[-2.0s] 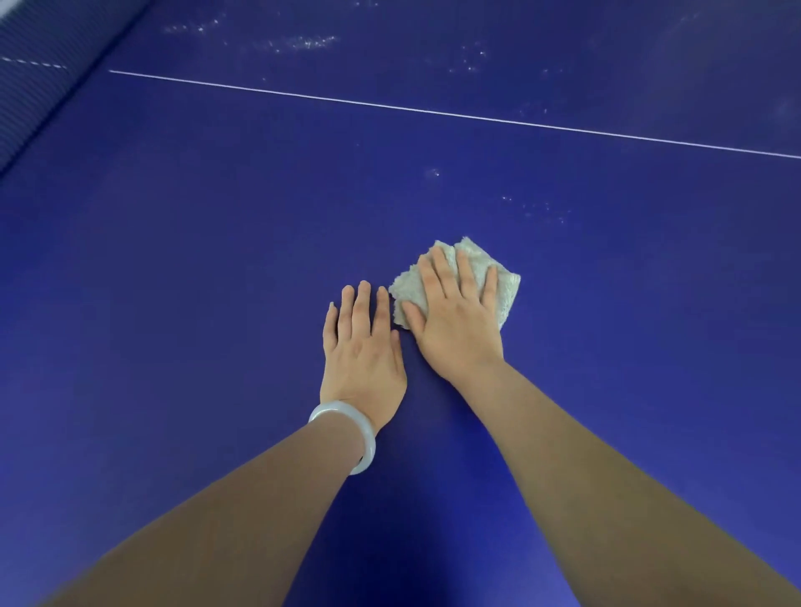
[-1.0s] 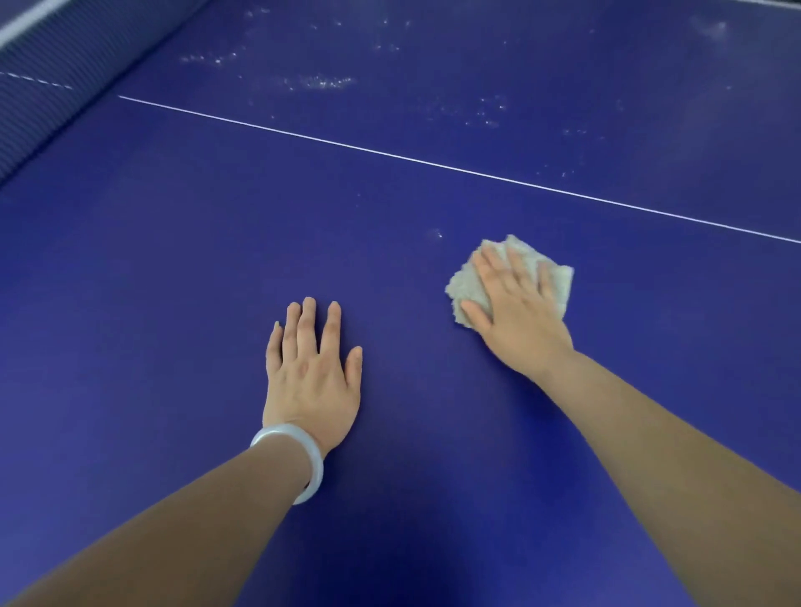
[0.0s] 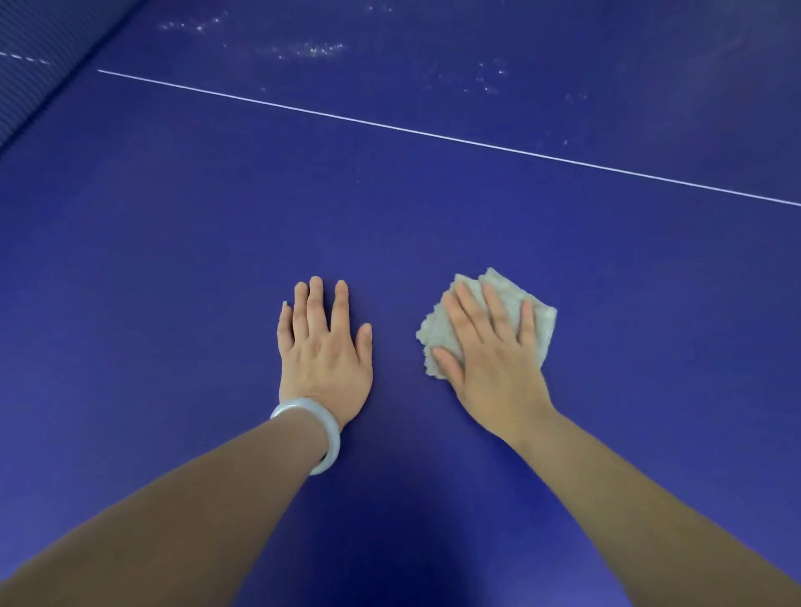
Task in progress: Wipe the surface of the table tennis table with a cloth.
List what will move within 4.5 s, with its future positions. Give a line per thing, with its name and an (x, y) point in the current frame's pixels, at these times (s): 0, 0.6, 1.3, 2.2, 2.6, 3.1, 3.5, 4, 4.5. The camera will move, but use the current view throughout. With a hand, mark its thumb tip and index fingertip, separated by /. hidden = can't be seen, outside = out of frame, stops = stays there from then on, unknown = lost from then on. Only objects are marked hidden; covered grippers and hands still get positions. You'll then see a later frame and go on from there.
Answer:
pale grey-green cloth: (486, 323) (448, 333) (369, 177) (371, 172) (424, 250) (441, 297) (330, 183) (397, 155) (327, 160)
left hand: (361, 324)/(334, 286) (253, 306)/(238, 258) (195, 282)/(181, 246) (189, 280)/(181, 248) (187, 281)/(178, 245) (184, 281)/(177, 245) (186, 281)/(180, 245) (185, 282)/(182, 254) (184, 281)/(182, 252)
right hand: (444, 347)/(460, 301) (393, 329)/(436, 293) (325, 161)/(367, 143) (327, 165)/(360, 142) (376, 240)/(415, 215) (396, 280)/(434, 253) (286, 185)/(308, 153) (355, 147)/(389, 127) (282, 166)/(306, 139)

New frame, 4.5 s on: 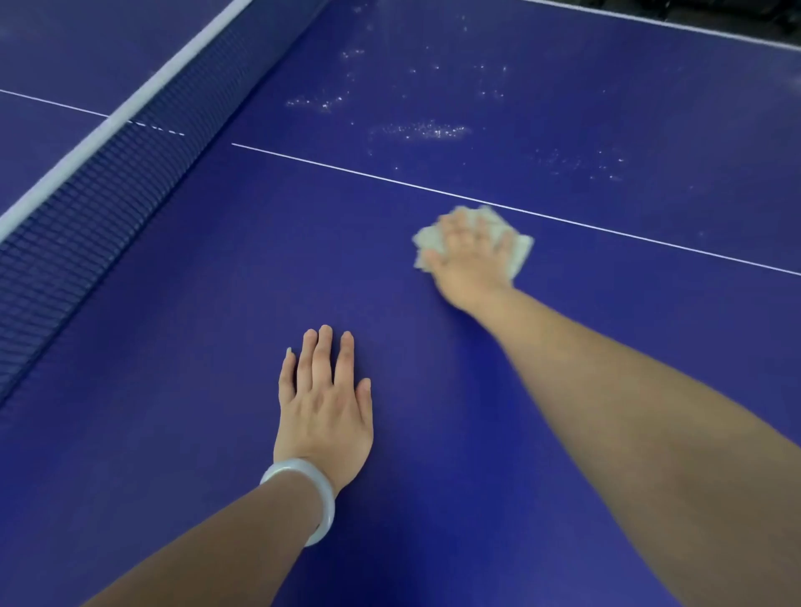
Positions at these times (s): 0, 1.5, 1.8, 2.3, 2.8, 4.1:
pale grey-green cloth: (473, 244) (468, 232) (537, 313) (551, 458) (528, 514) outside
left hand: (360, 378)/(340, 340) (360, 377)/(341, 337) (358, 377)/(338, 339) (363, 388)/(344, 339) outside outside
right hand: (431, 249)/(447, 220) (428, 238)/(442, 208) (488, 297)/(524, 274) (485, 458)/(523, 400) (461, 523)/(499, 454) outside

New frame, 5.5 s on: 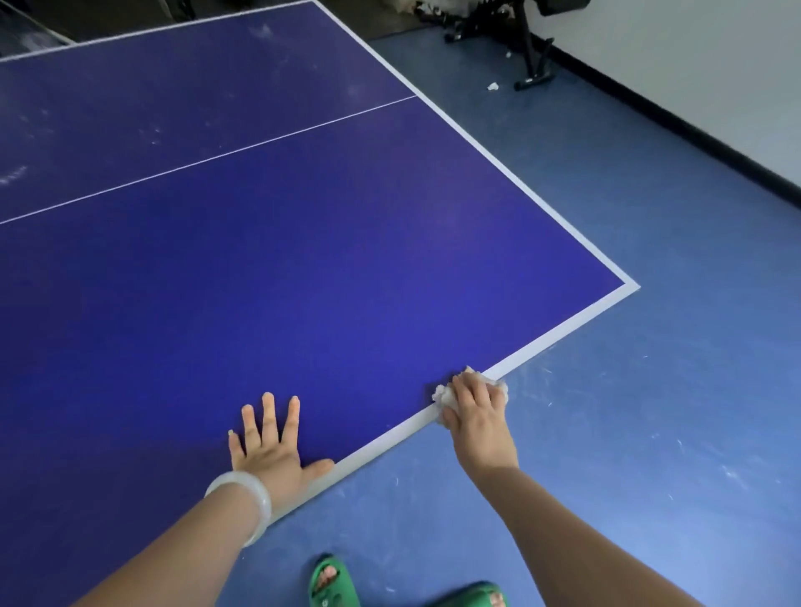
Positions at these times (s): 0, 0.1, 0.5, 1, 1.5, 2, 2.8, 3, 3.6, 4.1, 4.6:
pale grey-green cloth: (469, 392) (483, 396) (622, 430) (751, 375) (774, 226) (705, 140) (543, 71) (511, 59) (426, 51) (386, 70) (376, 87)
left hand: (332, 454)/(286, 397) (335, 449)/(291, 398) (518, 420)/(504, 434) (699, 351)/(675, 342) (714, 210)/(694, 219) (658, 156)/(641, 166) (522, 97)/(507, 105) (493, 86)/(478, 95) (435, 88)/(419, 98) (397, 112)/(379, 119) (409, 124)/(411, 137)
right hand: (449, 404)/(452, 382) (475, 403)/(475, 394) (609, 437)/(612, 419) (743, 387)/(749, 354) (769, 231)/(766, 221) (710, 144)/(696, 139) (548, 74)/(534, 71) (516, 62)/(502, 59) (434, 54)/(410, 47) (405, 79)/(376, 74) (394, 96)/(373, 96)

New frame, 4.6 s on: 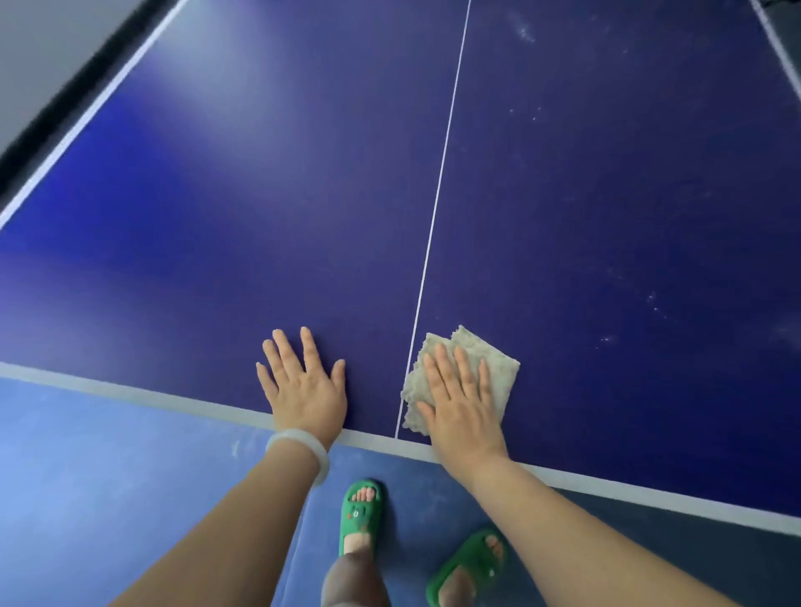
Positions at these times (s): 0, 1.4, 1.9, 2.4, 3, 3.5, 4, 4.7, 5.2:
pale grey-green cloth: (459, 380) (465, 347) (461, 388) (478, 401) (524, 430) (466, 386) (514, 390) (485, 320) (488, 278)
left hand: (337, 363)/(300, 333) (325, 366)/(289, 344) (391, 351)/(366, 319) (391, 355)/(366, 321) (391, 358)/(365, 323) (389, 356)/(366, 321) (389, 357)/(366, 323) (408, 318)/(368, 304) (408, 319)/(367, 305)
right hand: (421, 397)/(432, 351) (430, 361)/(441, 316) (433, 385)/(446, 343) (448, 404)/(459, 359) (494, 432)/(509, 389) (438, 385)/(450, 342) (484, 388)/(500, 348) (464, 324)/(458, 289) (465, 277)/(476, 243)

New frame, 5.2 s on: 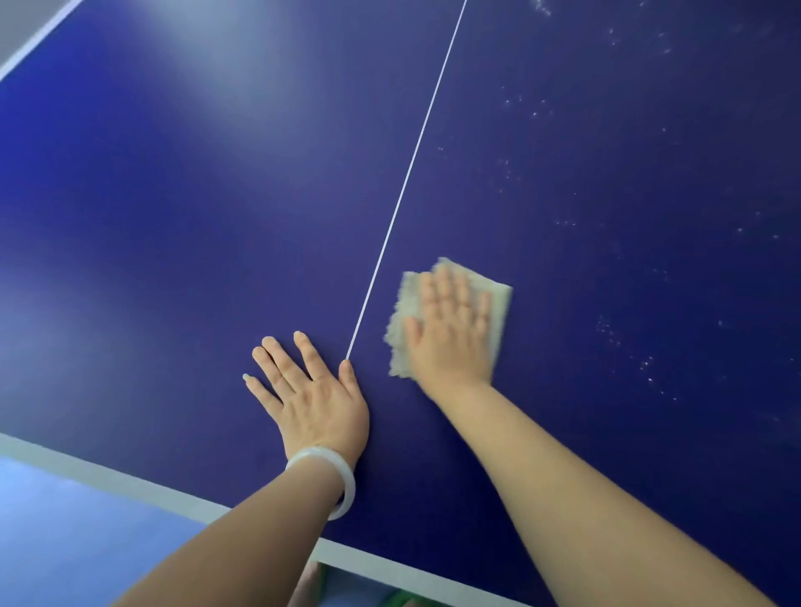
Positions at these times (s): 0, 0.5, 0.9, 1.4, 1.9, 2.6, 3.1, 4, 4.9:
pale grey-green cloth: (447, 319) (560, 296) (597, 403) (641, 507) (686, 566) outside outside outside outside
left hand: (339, 363)/(292, 340) (341, 362)/(292, 339) (343, 364)/(294, 341) (362, 367)/(334, 333) (467, 399)/(437, 348) (586, 423)/(529, 383) (582, 421)/(526, 380) (579, 420)/(525, 381) (619, 429)/(560, 390)
right hand: (418, 315)/(438, 272) (530, 284)/(560, 255) (563, 394)/(590, 352) (604, 491)/(629, 444) (643, 550)/(673, 497) outside outside outside outside

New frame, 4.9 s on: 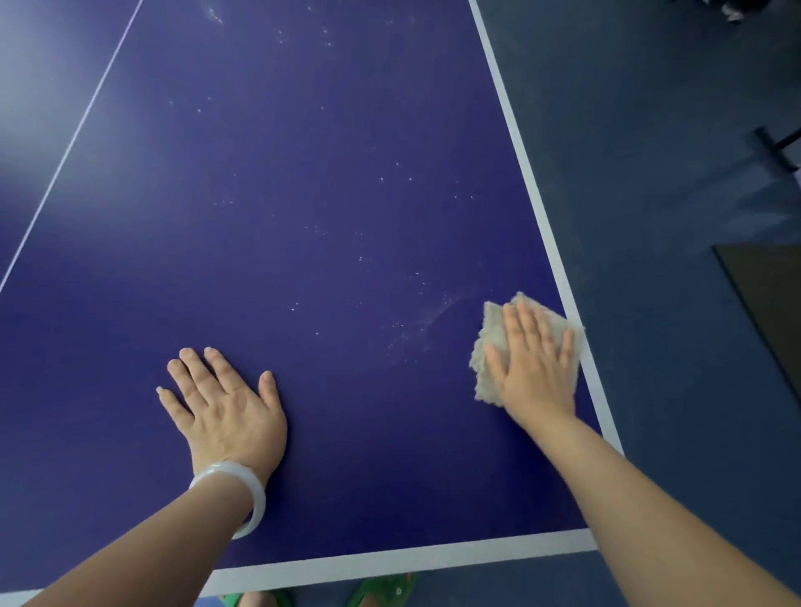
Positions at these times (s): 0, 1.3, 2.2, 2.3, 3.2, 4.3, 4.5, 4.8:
pale grey-green cloth: (527, 350) (420, 377) (457, 365) (408, 369) (380, 286) (329, 315) (327, 314) (259, 324)
left hand: (259, 375)/(200, 356) (257, 374)/(199, 355) (259, 373)/(201, 354) (259, 372)/(200, 353) (257, 372)/(201, 353) (102, 326)/(65, 297) (91, 312)/(65, 288) (90, 315)/(69, 288)
right hand: (496, 345)/(514, 307) (385, 372)/(410, 329) (422, 353)/(457, 319) (373, 364)/(407, 324) (349, 286)/(359, 247) (296, 310)/(328, 275) (294, 310)/(328, 274) (225, 318)/(266, 281)

